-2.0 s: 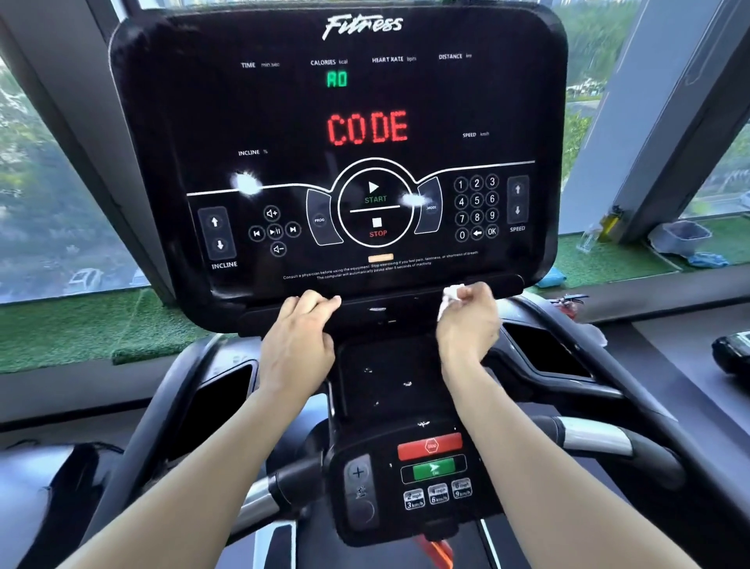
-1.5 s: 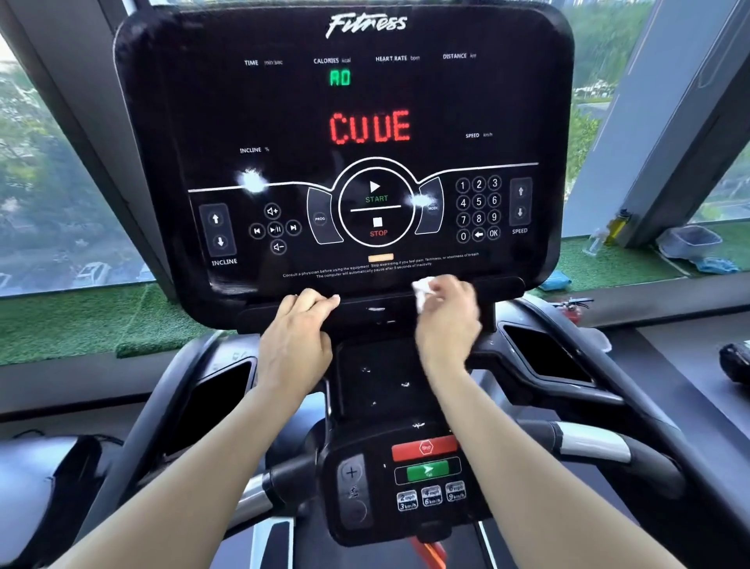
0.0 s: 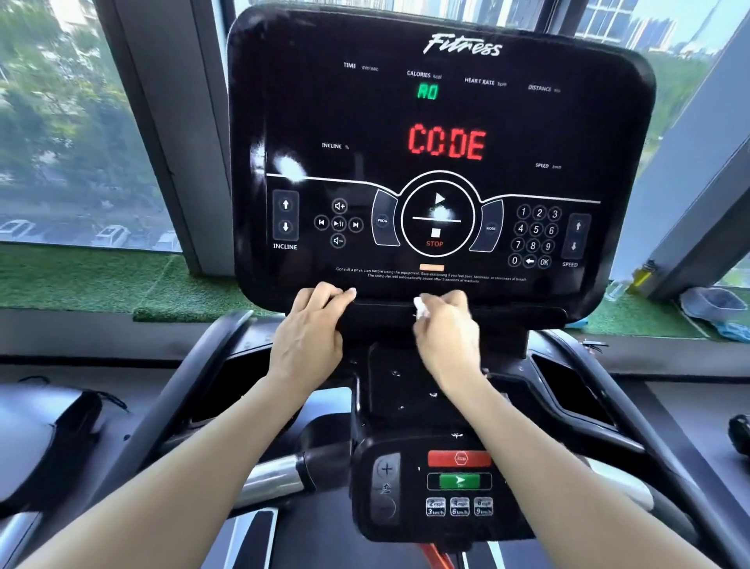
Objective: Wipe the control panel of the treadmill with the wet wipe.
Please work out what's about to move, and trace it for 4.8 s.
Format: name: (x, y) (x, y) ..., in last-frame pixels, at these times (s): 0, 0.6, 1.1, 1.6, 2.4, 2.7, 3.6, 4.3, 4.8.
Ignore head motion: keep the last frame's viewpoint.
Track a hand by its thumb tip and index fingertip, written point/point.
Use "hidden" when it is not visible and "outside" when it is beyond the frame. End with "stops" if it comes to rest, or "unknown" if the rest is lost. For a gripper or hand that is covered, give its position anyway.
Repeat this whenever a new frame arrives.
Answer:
white wet wipe: (420, 307) (368, 305) (381, 308) (390, 311) (358, 313) (306, 303) (317, 308) (283, 309) (368, 310)
left hand: (323, 333)/(349, 289) (319, 336)/(348, 289) (319, 336)/(349, 290) (302, 324)/(325, 285) (277, 326)/(296, 288) (271, 321)/(296, 290) (273, 325)/(289, 293) (238, 340)/(254, 314) (289, 331)/(313, 297)
right hand: (427, 312)/(422, 303) (374, 301)/(376, 304) (388, 304)/(386, 304) (395, 300)/(397, 305) (360, 309)/(357, 293) (319, 313)/(310, 295) (325, 315)/(324, 294) (305, 335)/(288, 321) (380, 320)/(364, 297)

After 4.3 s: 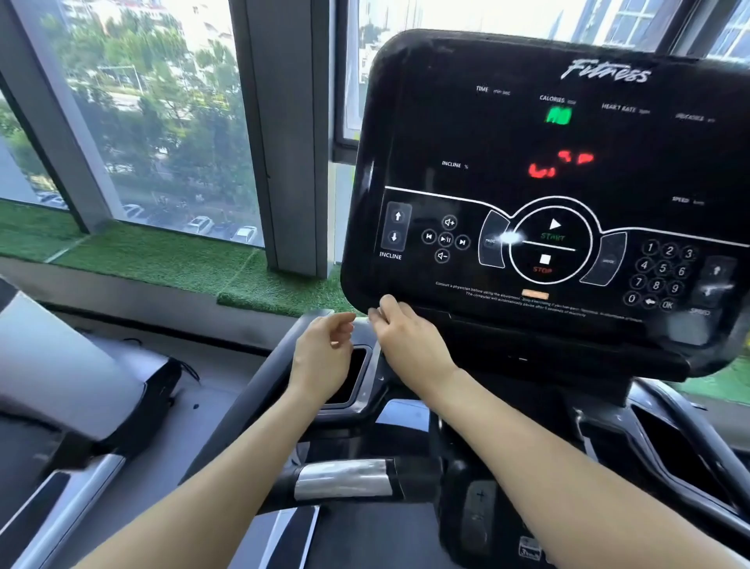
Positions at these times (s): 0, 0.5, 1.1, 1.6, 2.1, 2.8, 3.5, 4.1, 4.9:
white wet wipe: (380, 314) (465, 328) (594, 358) (656, 365) (685, 379) (671, 369) (660, 400) (657, 397) (628, 380)
left hand: (337, 337)/(352, 315) (387, 336)/(412, 307) (506, 347)/(538, 328) (555, 356)/(587, 342) (578, 358)/(607, 343) (592, 356)/(619, 338) (627, 380)/(639, 380) (642, 372)/(632, 381) (623, 361)/(628, 371)
right hand: (397, 343)/(383, 327) (480, 340)/(459, 315) (607, 349)/(589, 345) (684, 352)/(650, 357) (703, 378)/(681, 380) (685, 377)/(678, 358) (666, 403)/(680, 400) (688, 398)/(699, 391) (624, 390)/(624, 387)

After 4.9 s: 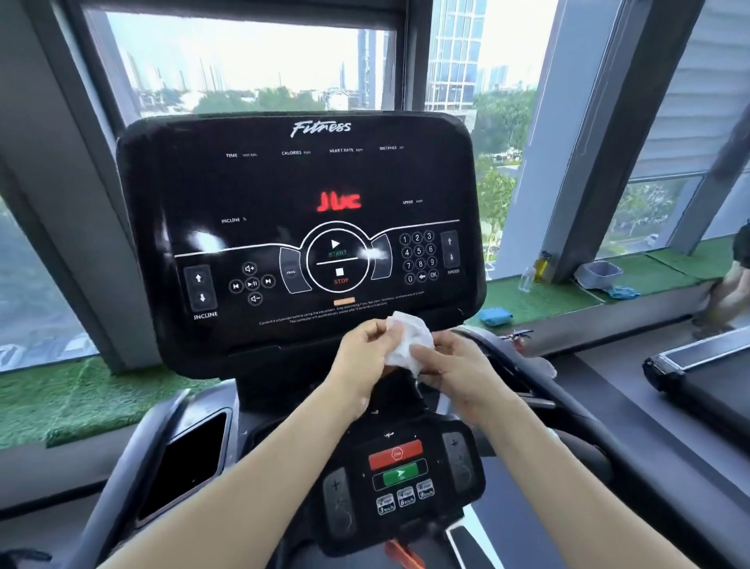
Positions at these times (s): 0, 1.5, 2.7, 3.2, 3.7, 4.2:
white wet wipe: (408, 340) (605, 382) (593, 364) (603, 382) (579, 384) (565, 354)
left hand: (398, 328)/(406, 334) (588, 365)/(597, 391) (558, 345)/(565, 355) (566, 340)/(604, 369) (584, 368)/(556, 352) (559, 348)/(547, 343)
right hand: (409, 349)/(409, 346) (600, 360)/(593, 375) (644, 347)/(640, 344) (614, 350)/(613, 350) (592, 371)/(589, 353) (564, 349)/(581, 352)

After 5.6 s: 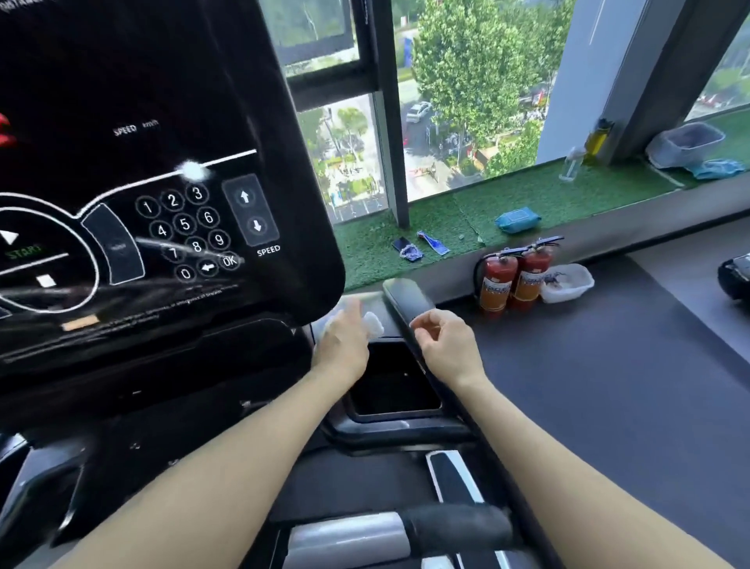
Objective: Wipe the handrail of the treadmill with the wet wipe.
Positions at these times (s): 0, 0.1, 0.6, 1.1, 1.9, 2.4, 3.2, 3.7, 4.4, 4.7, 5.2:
white wet wipe: (370, 325) (366, 324) (371, 313) (377, 314) (391, 325) (396, 323) (376, 315) (337, 356) (336, 337) (337, 345) (345, 330)
left hand: (360, 323)/(357, 314) (358, 321)/(353, 309) (359, 326)/(375, 329) (362, 330)/(381, 334) (377, 340)/(397, 339) (390, 341)/(408, 339) (366, 333)/(380, 337) (326, 383)/(342, 375) (332, 352)/(344, 344) (332, 366)/(342, 359) (337, 358)/(337, 362)
right hand: (419, 330)/(409, 328) (416, 330)/(407, 328) (423, 334)/(418, 328) (418, 336)/(416, 334) (419, 334)/(417, 335) stops

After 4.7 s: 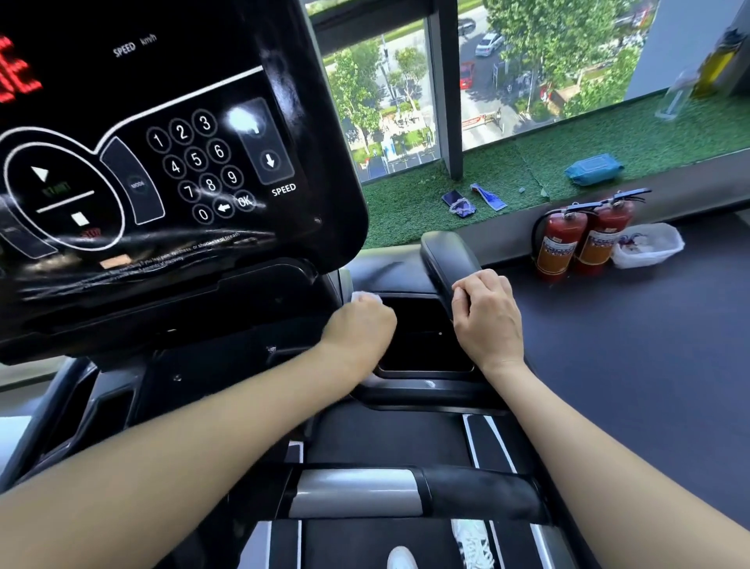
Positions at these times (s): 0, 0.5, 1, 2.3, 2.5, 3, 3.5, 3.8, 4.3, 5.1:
white wet wipe: (364, 298) (375, 283) (424, 288) (394, 367) (387, 384) (437, 389) (419, 387) (466, 390) (479, 394) (439, 370)
left hand: (357, 319)/(370, 312) (364, 311)/(366, 316) (404, 312)/(399, 319) (349, 344)/(367, 345) (351, 376)/(367, 389) (399, 381)/(416, 392) (407, 377)/(422, 391) (454, 382)/(460, 394) (464, 387)/(460, 401) (434, 356)/(451, 359)
right hand: (460, 289)/(457, 297) (461, 289)/(457, 296) (461, 289)/(457, 296) (445, 351)/(447, 338) (445, 351)/(446, 338) (501, 355)/(492, 340) (490, 358)/(488, 341) (498, 358)/(493, 340) (513, 357)/(502, 345) (511, 355)/(499, 348)

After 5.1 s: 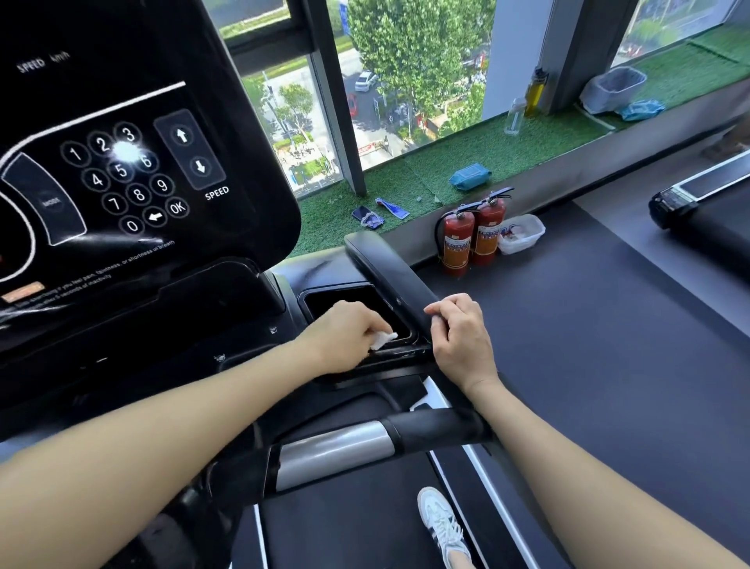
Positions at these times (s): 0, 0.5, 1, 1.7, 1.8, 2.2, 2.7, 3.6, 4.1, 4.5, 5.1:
white wet wipe: (383, 339) (390, 307) (384, 299) (399, 319) (385, 299) (385, 292) (394, 296) (395, 319) (407, 314) (414, 337) (369, 360)
left hand: (377, 327)/(391, 329) (389, 298)/(391, 301) (383, 293)/(388, 295) (398, 310)/(402, 312) (389, 293)/(392, 295) (388, 287)/(389, 290) (393, 288)/(396, 289) (396, 309)/(393, 312) (356, 335)/(367, 325) (326, 349)/(339, 347) (268, 339)/(284, 340)
right hand: (438, 315)/(427, 313) (435, 320)/(424, 318) (433, 320)/(423, 320) (431, 319)/(421, 319) (432, 319)/(422, 319) (430, 321)/(421, 320) (429, 320)/(420, 320) (414, 318)/(402, 327) (416, 310)/(409, 308) (427, 337)/(415, 336) (373, 358)/(368, 361)

